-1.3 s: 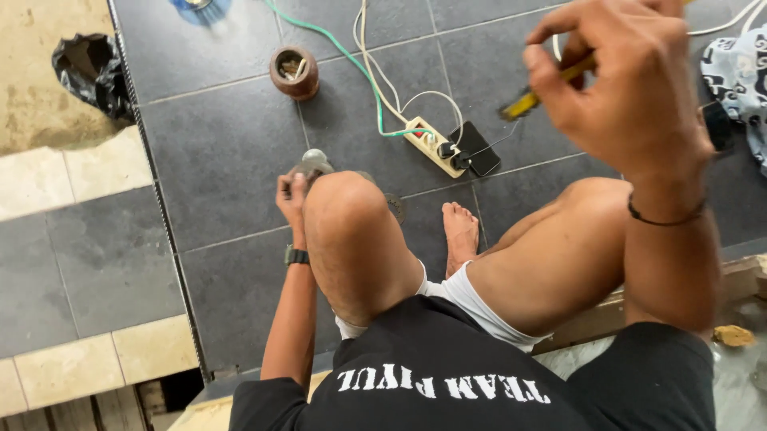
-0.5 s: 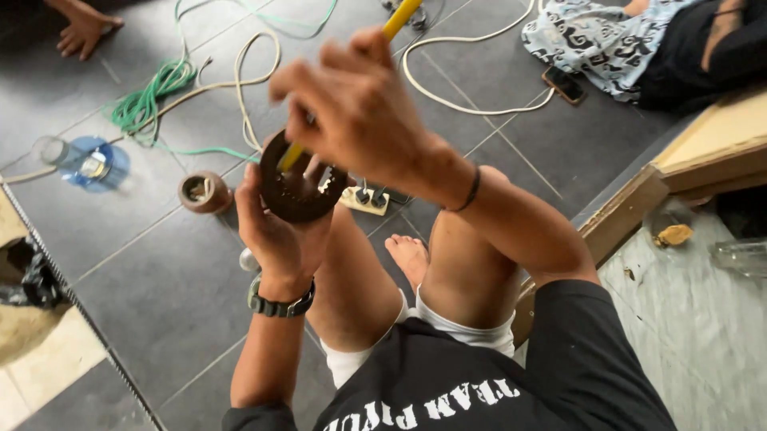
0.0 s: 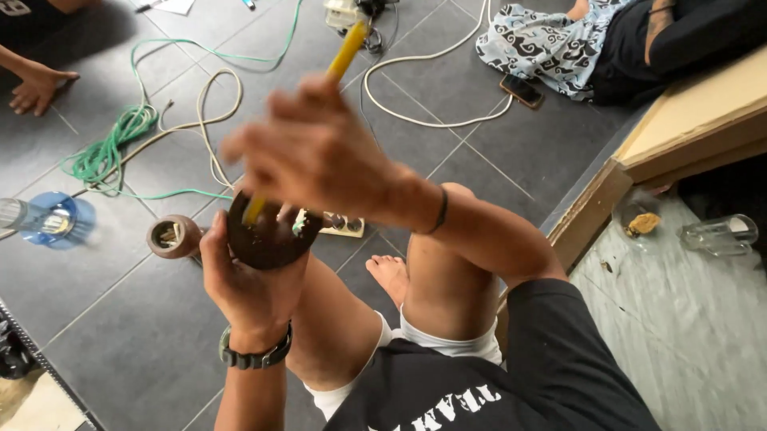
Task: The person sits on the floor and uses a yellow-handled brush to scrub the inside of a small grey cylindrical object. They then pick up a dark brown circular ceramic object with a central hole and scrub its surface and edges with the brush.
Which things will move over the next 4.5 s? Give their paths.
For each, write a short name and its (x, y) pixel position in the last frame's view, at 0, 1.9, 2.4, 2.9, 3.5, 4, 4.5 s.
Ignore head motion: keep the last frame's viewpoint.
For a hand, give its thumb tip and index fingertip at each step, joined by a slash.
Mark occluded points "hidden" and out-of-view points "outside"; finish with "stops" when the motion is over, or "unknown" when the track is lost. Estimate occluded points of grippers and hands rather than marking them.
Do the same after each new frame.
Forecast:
yellow-handled brush: (307, 122) (255, 139) (226, 201) (232, 228) (256, 190) (276, 189) (272, 217)
dark brown disc with a central hole: (273, 225) (257, 259) (247, 280) (228, 296) (229, 272) (233, 266) (254, 273)
left hand: (222, 211)/(250, 196) (215, 236)/(237, 219) (245, 269)/(239, 259) (197, 268)/(222, 269) (172, 274)/(239, 220) (184, 260)/(238, 222) (219, 256)/(249, 247)
right hand: (235, 171)/(231, 175) (171, 216)/(189, 220) (163, 254)/(190, 261) (176, 270)/(205, 274) (210, 202)/(222, 185) (227, 234)/(250, 212) (227, 280)/(249, 244)

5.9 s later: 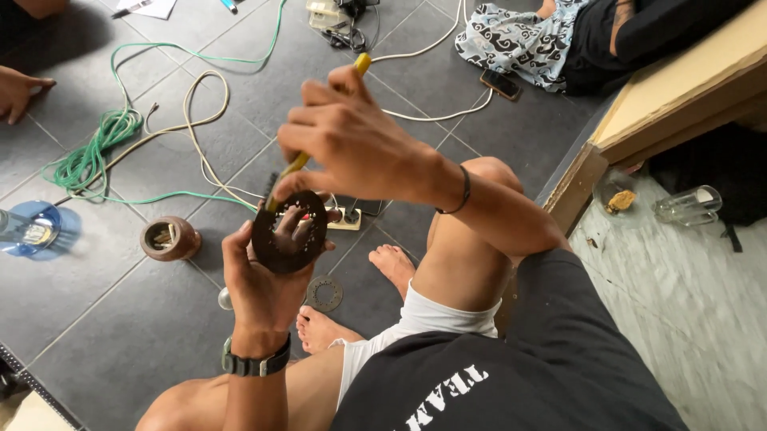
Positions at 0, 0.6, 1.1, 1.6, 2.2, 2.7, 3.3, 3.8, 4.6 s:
yellow-handled brush: (314, 141) (308, 152) (293, 193) (302, 150) (299, 162) (294, 201) (296, 181) (301, 151) (296, 202)
dark brown disc with a central hole: (289, 231) (284, 235) (278, 247) (280, 236) (283, 237) (276, 251) (279, 248) (278, 240) (274, 255)
left hand: (253, 224)/(290, 195) (249, 227)/(272, 208) (243, 222)/(265, 214) (243, 223)/(263, 205) (249, 218)/(273, 207) (252, 218)/(275, 204) (249, 221)/(269, 212) (245, 224)/(269, 214) (254, 222)/(275, 229)
right hand: (268, 208)/(298, 167) (266, 224)/(295, 181) (257, 255)/(283, 207) (258, 222)/(288, 180) (259, 232)/(289, 189) (259, 260)/(284, 211) (255, 244)/(280, 199) (259, 219)/(287, 178) (272, 269)/(282, 222)

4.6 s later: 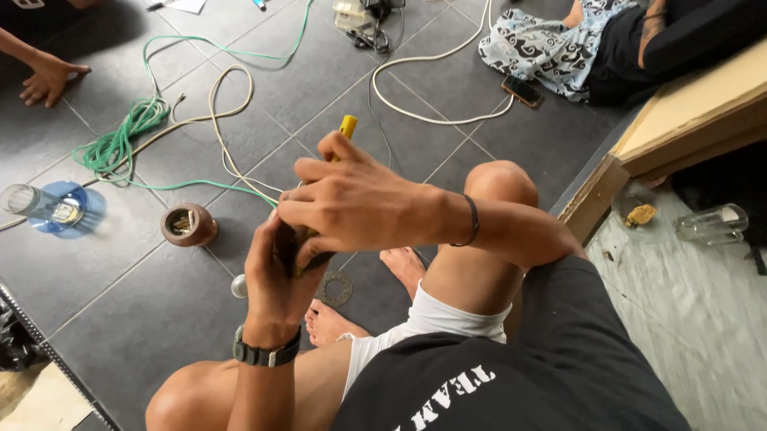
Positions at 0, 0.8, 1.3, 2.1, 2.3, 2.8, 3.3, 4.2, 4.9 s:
yellow-handled brush: (320, 195) (319, 177) (327, 193) (337, 194) (329, 184) (337, 174) (329, 188) (326, 210) (335, 213)
dark brown disc with a central hole: (295, 245) (296, 234) (294, 231) (298, 230) (295, 228) (276, 222) (246, 222) (243, 225) (237, 226)
left hand: (278, 213)/(298, 220) (263, 212)/(291, 207) (268, 208)/(301, 193) (271, 205)/(306, 187) (263, 207)/(295, 197) (224, 218)/(264, 175) (191, 227)/(224, 176) (190, 229)/(215, 184) (183, 234)/(207, 186)
right hand: (293, 259)/(306, 213) (272, 248)/(301, 204) (292, 252)/(317, 218) (301, 252)/(324, 221) (286, 251)/(317, 211) (288, 230)/(321, 191) (282, 238)/(320, 203) (274, 246)/(310, 212) (289, 241)/(321, 222)

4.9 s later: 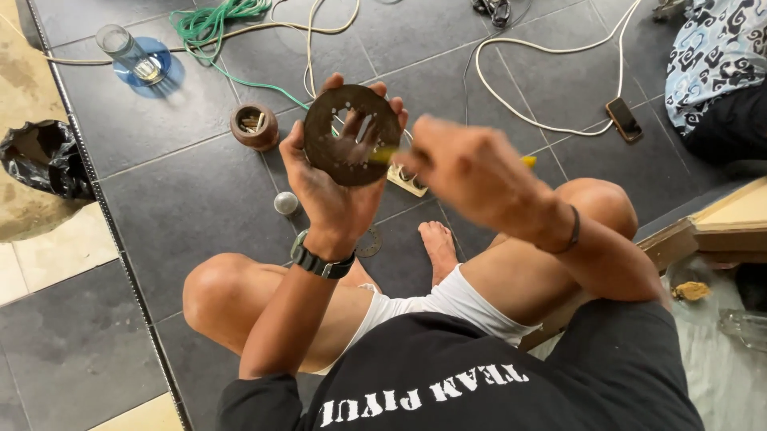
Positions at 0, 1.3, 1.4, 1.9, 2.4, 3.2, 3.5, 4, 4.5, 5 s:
yellow-handled brush: (446, 159) (453, 138) (430, 181) (458, 135) (454, 151) (441, 177) (444, 175) (460, 143) (477, 135) (457, 169)
dark brown disc with a central hole: (351, 134) (356, 136) (361, 141) (356, 135) (362, 135) (366, 142) (370, 140) (364, 136) (370, 139) (378, 139)
left hand: (302, 121)/(341, 82) (312, 117)/(346, 85) (318, 119)/(352, 89) (310, 113)/(346, 82) (317, 112)/(354, 83) (321, 111)/(360, 85) (325, 110)/(362, 84) (325, 109)/(361, 83) (329, 108)/(368, 85) (337, 112)/(382, 87)
right hand: (391, 169)/(426, 164) (394, 147)/(426, 139) (383, 177)/(410, 161) (402, 146)/(432, 138) (395, 165)/(426, 152) (389, 177)/(419, 155) (392, 181)/(420, 162) (401, 156)/(431, 145) (409, 148)/(436, 137) (397, 177)/(432, 162)

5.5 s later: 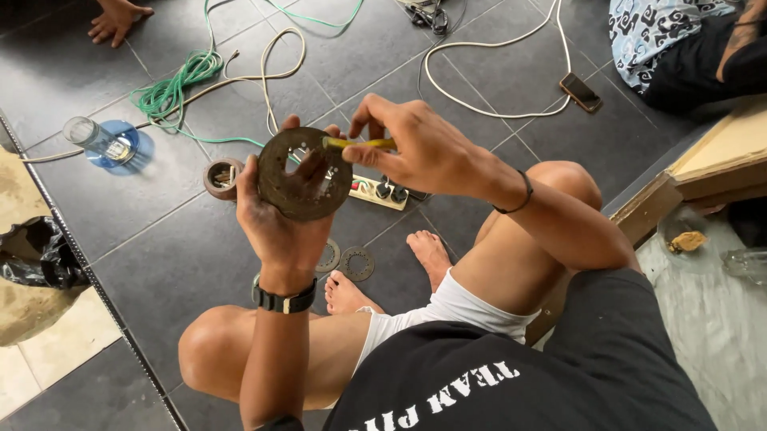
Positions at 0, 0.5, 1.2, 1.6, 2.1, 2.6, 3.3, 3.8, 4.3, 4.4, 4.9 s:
yellow-handled brush: (379, 144) (379, 145) (420, 218) (429, 193) (422, 179) (416, 189) (436, 188) (421, 219) (449, 189) (435, 207) (439, 210)
dark brown disc with a central hole: (304, 174) (316, 156) (353, 186) (356, 183) (340, 185) (332, 195) (349, 202) (359, 198) stops
left hand: (255, 156)/(298, 124) (238, 175)/(279, 111) (286, 185)/(344, 141) (313, 174)/(354, 133) (295, 169)/(336, 140) (284, 179)/(326, 154) (301, 180)/(342, 153) (311, 178)/(355, 151) stops
right hand: (343, 162)/(355, 137) (351, 159)/(353, 161) (401, 234)/(404, 209) (415, 198)/(432, 185) (373, 204)/(407, 196) (370, 210)/(400, 210) (387, 209)/(408, 202) (378, 233)/(401, 228) (402, 205)/(421, 201) (391, 220)/(411, 217) (393, 221)/(411, 221)

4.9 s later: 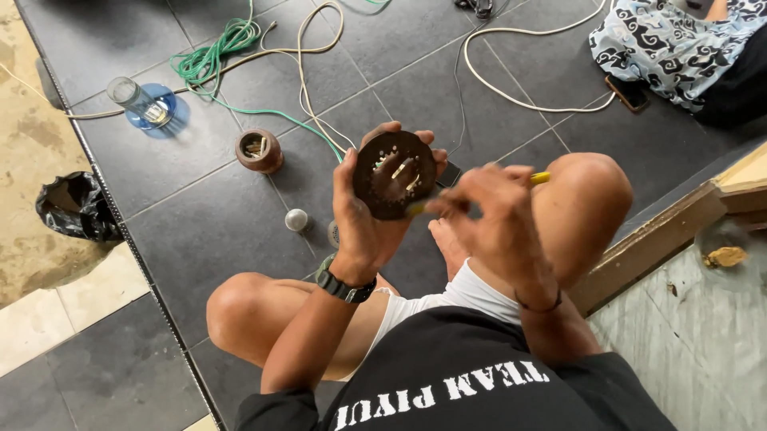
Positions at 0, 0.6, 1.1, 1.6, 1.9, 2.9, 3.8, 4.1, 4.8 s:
yellow-handled brush: (475, 194) (470, 197) (463, 204) (485, 186) (460, 201) (483, 193) (509, 198) (498, 208) (505, 210)
dark brown disc with a central hole: (394, 175) (398, 176) (397, 176) (397, 176) (397, 176) (403, 173) (434, 166) (441, 168) (450, 169)
left hand: (348, 149)/(395, 127) (355, 148)/(398, 128) (352, 150)/(396, 126) (352, 151)/(395, 127) (352, 150)/(396, 127) (360, 149)/(402, 125) (393, 143)/(435, 122) (403, 140)/(444, 121) (413, 141)/(452, 124)
right hand: (426, 201)/(444, 203) (423, 201)/(443, 201) (417, 211)/(436, 207) (431, 193)/(450, 191) (413, 208)/(432, 205) (433, 196)/(455, 198) (454, 200)/(481, 204) (447, 208)/(473, 211) (456, 206)/(483, 212)

